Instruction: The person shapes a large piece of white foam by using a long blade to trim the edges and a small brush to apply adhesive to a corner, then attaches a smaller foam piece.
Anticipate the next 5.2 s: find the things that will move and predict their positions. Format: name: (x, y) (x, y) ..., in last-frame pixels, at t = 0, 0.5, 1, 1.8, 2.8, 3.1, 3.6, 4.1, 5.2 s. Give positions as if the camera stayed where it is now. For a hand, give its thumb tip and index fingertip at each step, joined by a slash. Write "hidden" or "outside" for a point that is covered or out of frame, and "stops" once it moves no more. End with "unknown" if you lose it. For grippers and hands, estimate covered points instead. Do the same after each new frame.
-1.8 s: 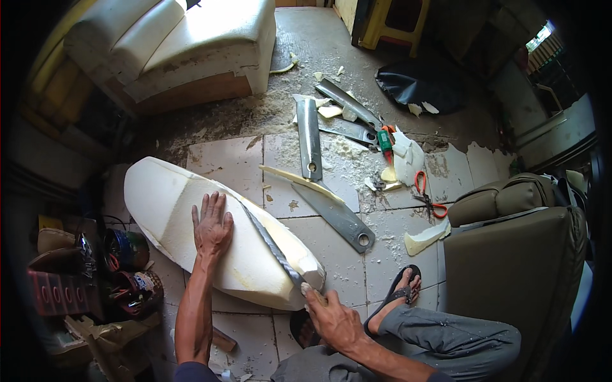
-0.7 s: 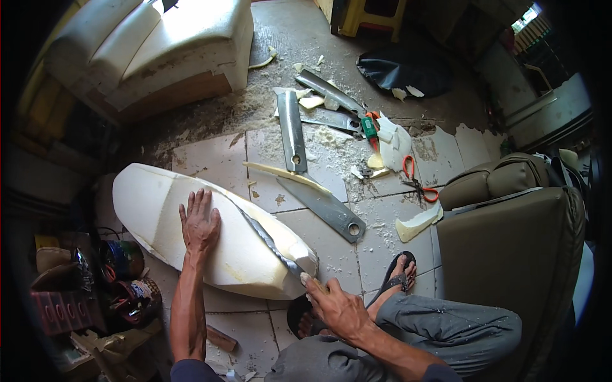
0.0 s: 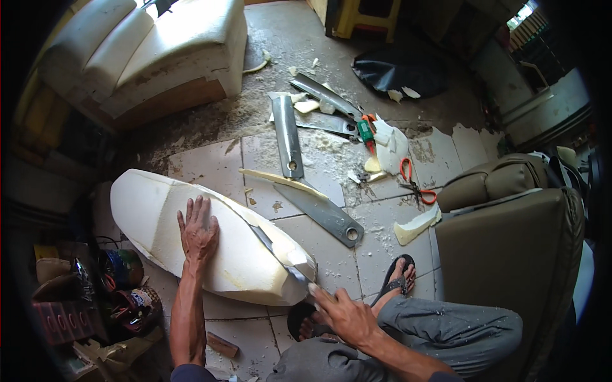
large white foam seat: (210, 237) (210, 237) (210, 237) (210, 237) (210, 237) (210, 237) (192, 235) (190, 233) (222, 208)
long knife with wooden handle: (285, 264) (294, 270) (298, 267) (302, 266) (365, 244) (400, 204) (386, 188) (393, 189) (221, 256)
left hand: (212, 221)/(205, 201) (210, 218)/(204, 198) (209, 217)/(203, 197) (208, 217)/(203, 196) (208, 216)/(200, 197) (333, 307)/(330, 293) (260, 268)/(253, 250) (241, 269)/(226, 255) (222, 264)/(209, 257)
right hand: (319, 312)/(312, 288) (321, 310)/(315, 288) (325, 310)/(320, 288) (330, 307)/(326, 286) (371, 279)/(374, 261) (396, 240)/(408, 222) (372, 232)/(378, 211) (395, 228)/(407, 209) (264, 281)/(256, 254)

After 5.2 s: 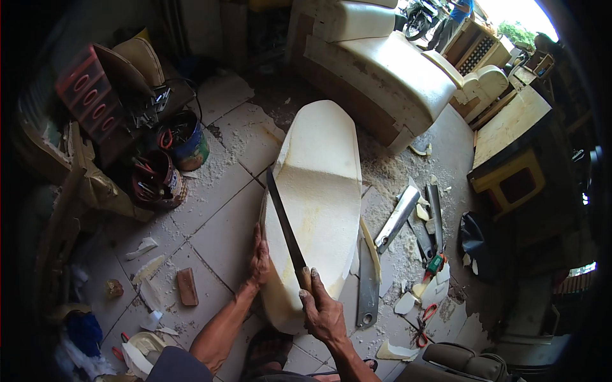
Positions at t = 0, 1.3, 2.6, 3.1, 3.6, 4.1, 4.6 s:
long knife with wooden handle: (292, 244) (294, 254) (297, 282) (303, 295) (306, 306) (303, 308) (299, 310)
left hand: (268, 243)/(262, 226) (263, 244)/(258, 226) (311, 203)/(316, 174) unknown
right hand: (305, 294)/(317, 270) (306, 306)/(312, 278) (311, 325)/(315, 295) (317, 341)/(320, 312) (325, 354)/(328, 327) (322, 358)/(325, 332) (314, 361)/(321, 337)

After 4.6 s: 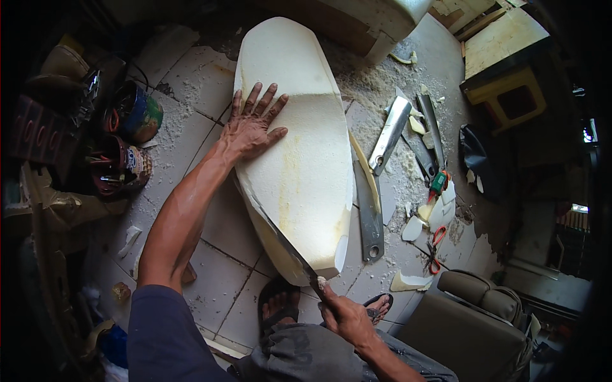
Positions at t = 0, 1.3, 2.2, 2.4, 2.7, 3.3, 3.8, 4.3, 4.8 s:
large white foam seat: (294, 148) (294, 148) (289, 148) (287, 148) (287, 148) (287, 148) (251, 146) (242, 204) (244, 179)
long knife with wooden handle: (298, 258) (302, 284) (408, 251) (413, 247) (424, 239) (422, 245) stops
long yellowish foam strip: (367, 172) (367, 172) (367, 172) (367, 172) (367, 172) (367, 172) (367, 172) (360, 160) (354, 151)
thin white foam offcut: hidden (248, 241) (248, 241) (237, 245) (241, 261) (475, 195) stops
right hand: (326, 314)/(327, 286) (325, 330)/(326, 307) (397, 307)/(411, 289) (394, 288)/(408, 278) (374, 268)/(394, 254) (430, 252)/(429, 244) (327, 257)/(356, 232) (381, 140)/(378, 132) (359, 173)/(365, 163)

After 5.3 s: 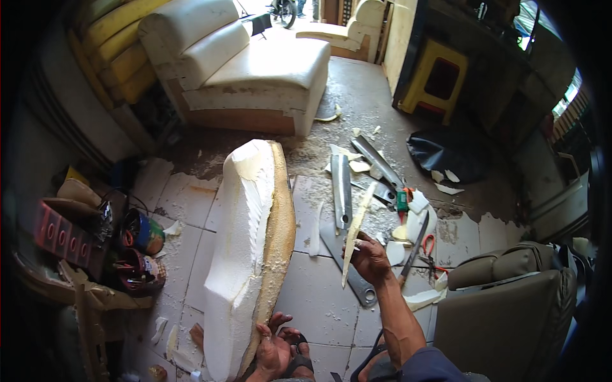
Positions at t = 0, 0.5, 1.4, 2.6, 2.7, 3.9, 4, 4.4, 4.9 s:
long yellowish foam strip: (356, 229) (364, 264) (315, 275) (296, 233) (295, 233) (293, 237) (294, 238) stops
left hand: (257, 325)/(280, 315) (315, 294)/(314, 282) (284, 237)/(282, 213) (285, 209)/(280, 200) (285, 209)/(281, 200) (291, 211)/(277, 204) (290, 210)/(277, 204) (291, 212)/(279, 204) (290, 238)/(281, 208)
right hand: (361, 242)/(354, 231) (351, 276)/(349, 262) (315, 278)/(313, 269) (300, 230)/(302, 224) (300, 230)/(302, 224) (302, 215)/(299, 217) (302, 215)/(299, 217) (300, 214)/(298, 214) (300, 244)/(298, 242)

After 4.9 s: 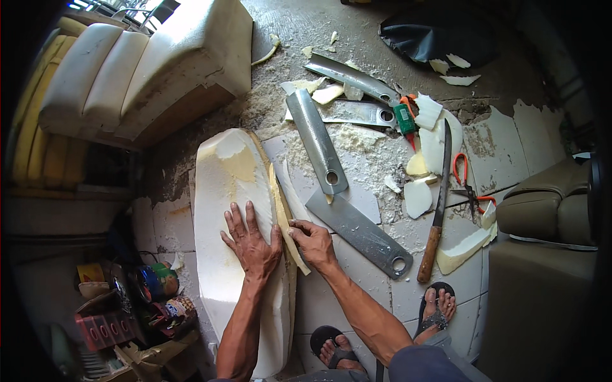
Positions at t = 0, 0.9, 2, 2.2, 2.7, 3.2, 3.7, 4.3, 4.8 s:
large white foam seat: (244, 250) (244, 250) (244, 250) (244, 250) (244, 250) (250, 248) (265, 249) (275, 239) (288, 270)
long yellowish foam strip: (284, 220) (279, 223) (281, 224) (281, 222) (287, 258) (299, 234) (279, 179) (279, 179) (284, 200)
left hand: (275, 228)/(247, 202) (274, 244)/(248, 219) (268, 240)/(261, 216) (276, 246)/(270, 221) (266, 235)/(248, 212) (238, 235)/(216, 215) (239, 299)/(254, 295) (271, 303)/(281, 297) (249, 294)/(220, 287)
right hand: (290, 230)/(290, 223) (292, 241)/(292, 231) (303, 210)/(307, 195) (280, 211)/(292, 188) (250, 185)/(266, 162) (243, 193)/(254, 166) (278, 256)/(274, 232) (241, 250)/(230, 221) (254, 230)/(256, 201)

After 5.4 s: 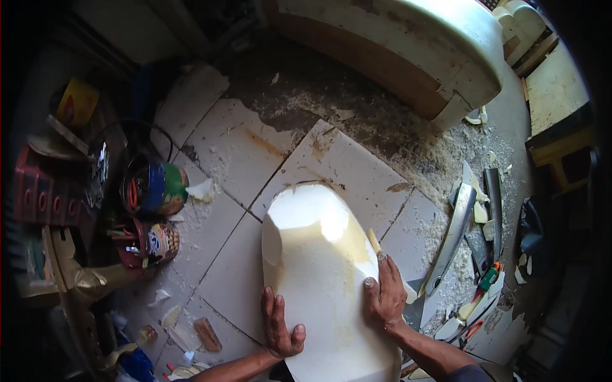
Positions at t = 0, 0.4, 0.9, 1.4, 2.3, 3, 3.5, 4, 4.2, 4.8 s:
large white foam seat: (327, 291) (337, 306) (331, 308) (345, 321) (348, 329) stops
long knife with wooden handle: (464, 331) (464, 331) (464, 331) (464, 331) (458, 355) (412, 326) (412, 322) (414, 317) (412, 329) (414, 334)
long yellowish foam strip: (390, 267) (391, 268) (393, 269) (394, 269) (394, 279) (400, 292) stops
left hand: (301, 323)/(280, 294) (313, 300)/(289, 274) (314, 324)/(291, 302) (311, 312)/(293, 288) (398, 285)/(384, 279) (355, 291)/(368, 270) (356, 295)/(371, 272) (362, 295)/(376, 273) stops
right hand: (369, 277)/(386, 253) (382, 251)/(400, 230) (372, 291)/(393, 268) (414, 297)/(431, 278) (435, 367)/(444, 361) (398, 350)/(406, 333) (398, 345)/(404, 329) (394, 342)/(403, 325) (394, 351)/(402, 335) (396, 359)/(405, 344)

